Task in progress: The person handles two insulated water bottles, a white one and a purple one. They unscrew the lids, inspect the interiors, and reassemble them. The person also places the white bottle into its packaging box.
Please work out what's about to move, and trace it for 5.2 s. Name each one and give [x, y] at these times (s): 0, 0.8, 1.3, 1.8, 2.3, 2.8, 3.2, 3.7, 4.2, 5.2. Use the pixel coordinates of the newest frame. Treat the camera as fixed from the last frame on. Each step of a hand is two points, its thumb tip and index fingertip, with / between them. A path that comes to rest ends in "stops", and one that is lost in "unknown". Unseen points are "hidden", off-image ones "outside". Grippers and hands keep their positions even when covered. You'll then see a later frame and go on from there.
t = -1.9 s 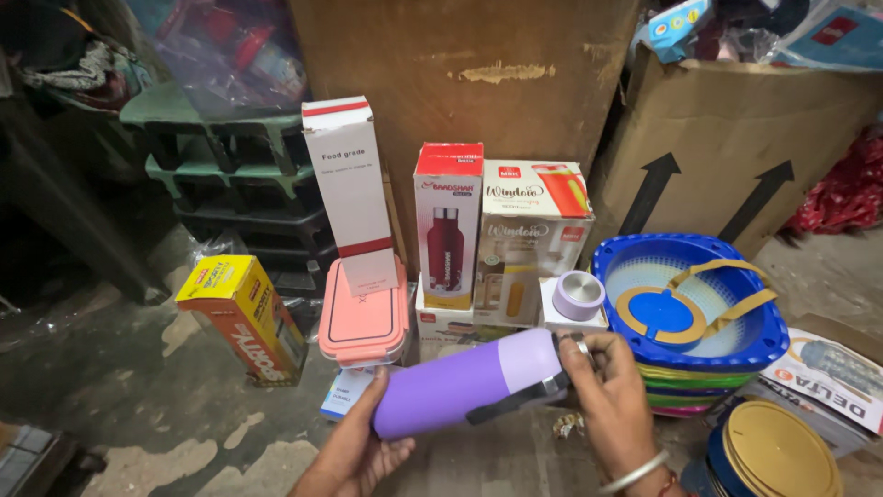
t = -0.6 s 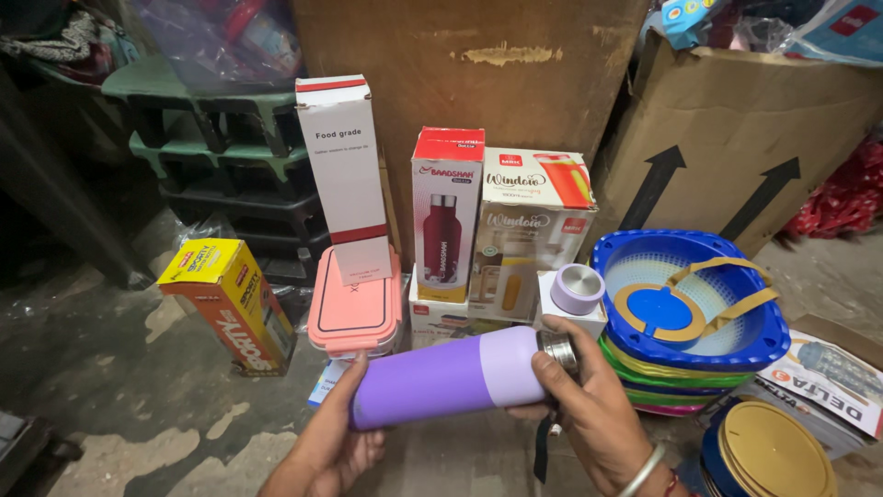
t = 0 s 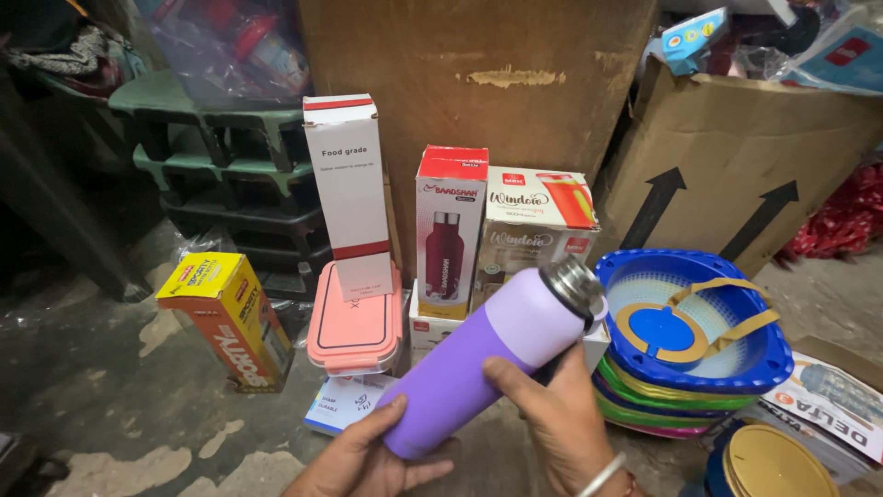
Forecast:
purple insulated water bottle: [486, 359] [418, 372] [420, 375] [405, 375] [450, 391] [468, 387] [459, 401] [472, 402] [474, 404] [476, 422]
left hand: [401, 399]/[430, 386] [353, 357]/[354, 334] [345, 346]/[373, 343] [339, 350]/[367, 342] [392, 374]/[396, 339] [366, 338]/[409, 330] [374, 353]/[400, 363] [380, 351]/[410, 358] [381, 352]/[409, 359] [382, 352]/[411, 350]
right hand: [493, 363]/[525, 309] [398, 422]/[383, 318] [437, 431]/[449, 327] [438, 445]/[452, 336] [413, 446]/[427, 334] [498, 444]/[503, 347] [412, 432]/[411, 344] [431, 419]/[460, 355] [430, 384]/[456, 357] [446, 384]/[454, 362]

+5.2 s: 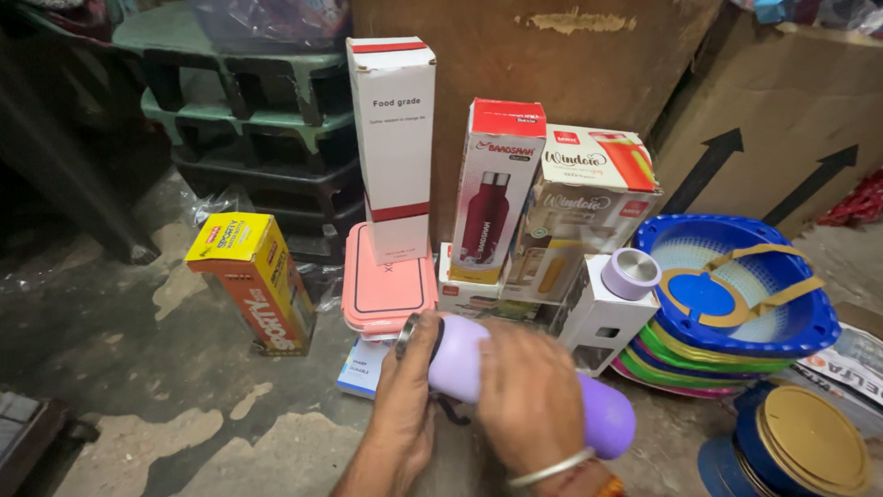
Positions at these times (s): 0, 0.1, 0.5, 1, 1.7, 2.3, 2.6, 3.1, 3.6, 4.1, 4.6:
purple insulated water bottle: [516, 384] [518, 383] [490, 364] [504, 370] [514, 377] [518, 374] [510, 369] [499, 345] [476, 302] [449, 286] [462, 302]
left hand: [420, 317]/[444, 315] [410, 317]/[442, 317] [462, 332]/[458, 309] [540, 388]/[504, 333] [552, 397]/[514, 334] [531, 393]/[509, 335] [513, 366]/[499, 313] [450, 323]/[414, 296] [373, 296]/[370, 264] [332, 256]/[360, 234] [340, 263]/[357, 242]
right hand: [487, 348]/[491, 326] [448, 357]/[466, 314] [490, 421]/[508, 323] [549, 346]/[543, 339] [535, 383]/[530, 359] [514, 411]/[529, 406] [510, 379]/[521, 367] [599, 280]/[602, 278] [623, 261]/[595, 267] [574, 298]/[556, 333] [594, 273]/[566, 313]

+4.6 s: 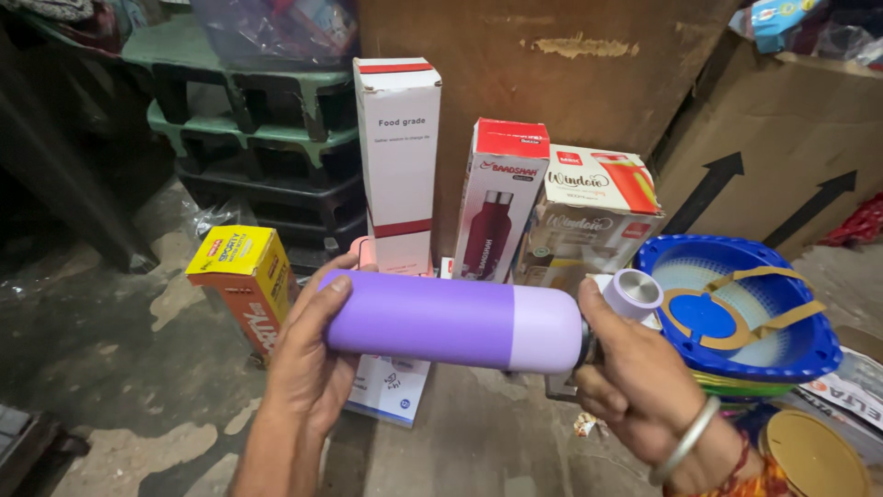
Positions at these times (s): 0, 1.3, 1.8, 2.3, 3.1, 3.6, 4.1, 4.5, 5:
purple insulated water bottle: [462, 320] [458, 308] [463, 318] [446, 322] [452, 321] [525, 346] [489, 367] stops
left hand: [340, 279]/[358, 257] [352, 289]/[378, 295] [362, 288]/[382, 295] [334, 295]/[356, 291] [465, 369]/[403, 265] [530, 429]/[490, 306] [520, 403]/[484, 332] [523, 399]/[483, 329] [521, 401]/[474, 327]
right hand: [595, 293]/[567, 332] [453, 358]/[492, 282] [515, 353]/[522, 270] [460, 350]/[446, 279] [452, 378]/[475, 277] [496, 398]/[520, 309] [485, 410]/[505, 327] [549, 417]/[532, 327] [485, 443]/[489, 367]

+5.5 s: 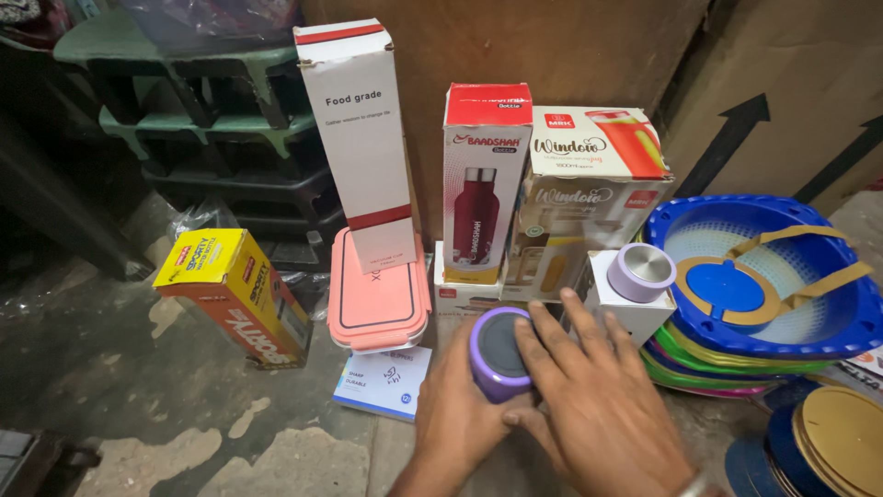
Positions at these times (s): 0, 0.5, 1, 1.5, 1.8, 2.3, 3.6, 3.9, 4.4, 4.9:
purple insulated water bottle: [505, 356] [510, 349] [521, 338] [519, 345] [502, 344] stops
left hand: [534, 391]/[482, 313] [520, 368]/[484, 310] [507, 356]/[480, 319] [508, 363]/[485, 319] [518, 376]/[482, 321] [528, 384]/[485, 315] [538, 382]/[485, 310] [541, 382]/[486, 306] [535, 382]/[479, 311] [542, 375]/[480, 315]
right hand: [509, 420]/[526, 325] [471, 419]/[490, 316] [439, 404]/[467, 309] [430, 422]/[471, 327] [474, 328]/[491, 276] [519, 297]/[501, 305] [506, 341]/[494, 312] [525, 307]/[505, 305] [486, 329]/[508, 304] [491, 297]/[504, 303]

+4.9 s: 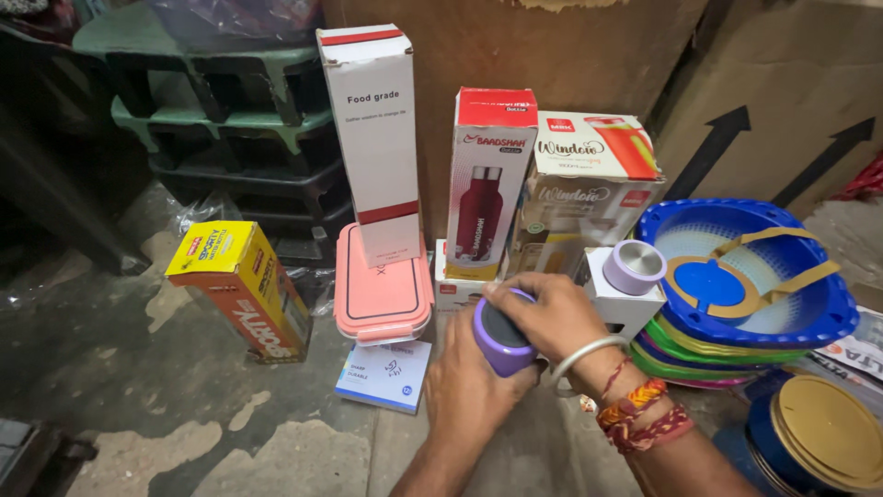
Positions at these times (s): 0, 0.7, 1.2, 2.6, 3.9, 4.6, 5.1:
purple insulated water bottle: [506, 334] [497, 339] [504, 341] [513, 327] [526, 367] [508, 348] [488, 338]
left hand: [538, 367]/[479, 310] [530, 371]/[470, 310] [530, 378]/[481, 313] [507, 347]/[484, 310] [491, 379]/[461, 319] [374, 339]/[384, 332] [352, 310]/[377, 340]
right hand: [490, 292]/[502, 299] [472, 311]/[475, 299] [504, 286]/[515, 279] [470, 403]/[482, 319] [528, 342]/[544, 296] [621, 320]/[601, 316] [611, 315]/[565, 338]

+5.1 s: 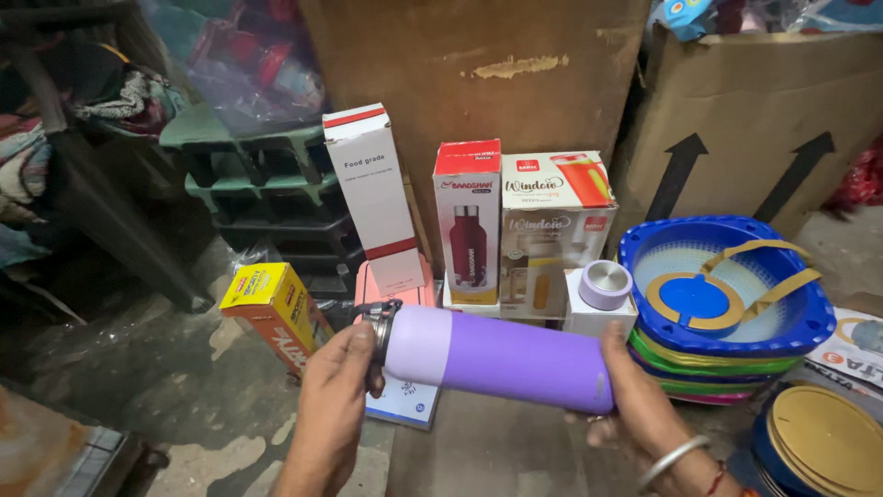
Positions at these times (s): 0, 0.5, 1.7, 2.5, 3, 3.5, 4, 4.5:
purple insulated water bottle: [488, 356] [474, 378] [469, 368] [473, 386] [466, 375] [456, 370] [458, 371] [467, 382]
left hand: [364, 332]/[387, 358] [343, 359]/[365, 372] [351, 343]/[370, 354] [353, 342]/[380, 355] [349, 347]/[376, 352] [331, 347]/[362, 350] [338, 345]/[362, 361] [370, 351]/[380, 353]
right hand: [607, 332]/[570, 356] [569, 356]/[557, 354] [564, 354]/[552, 343] [572, 354]/[549, 371] [552, 359]/[546, 343] [542, 376]/[543, 336] [552, 362]/[548, 331] [542, 369]/[544, 364]

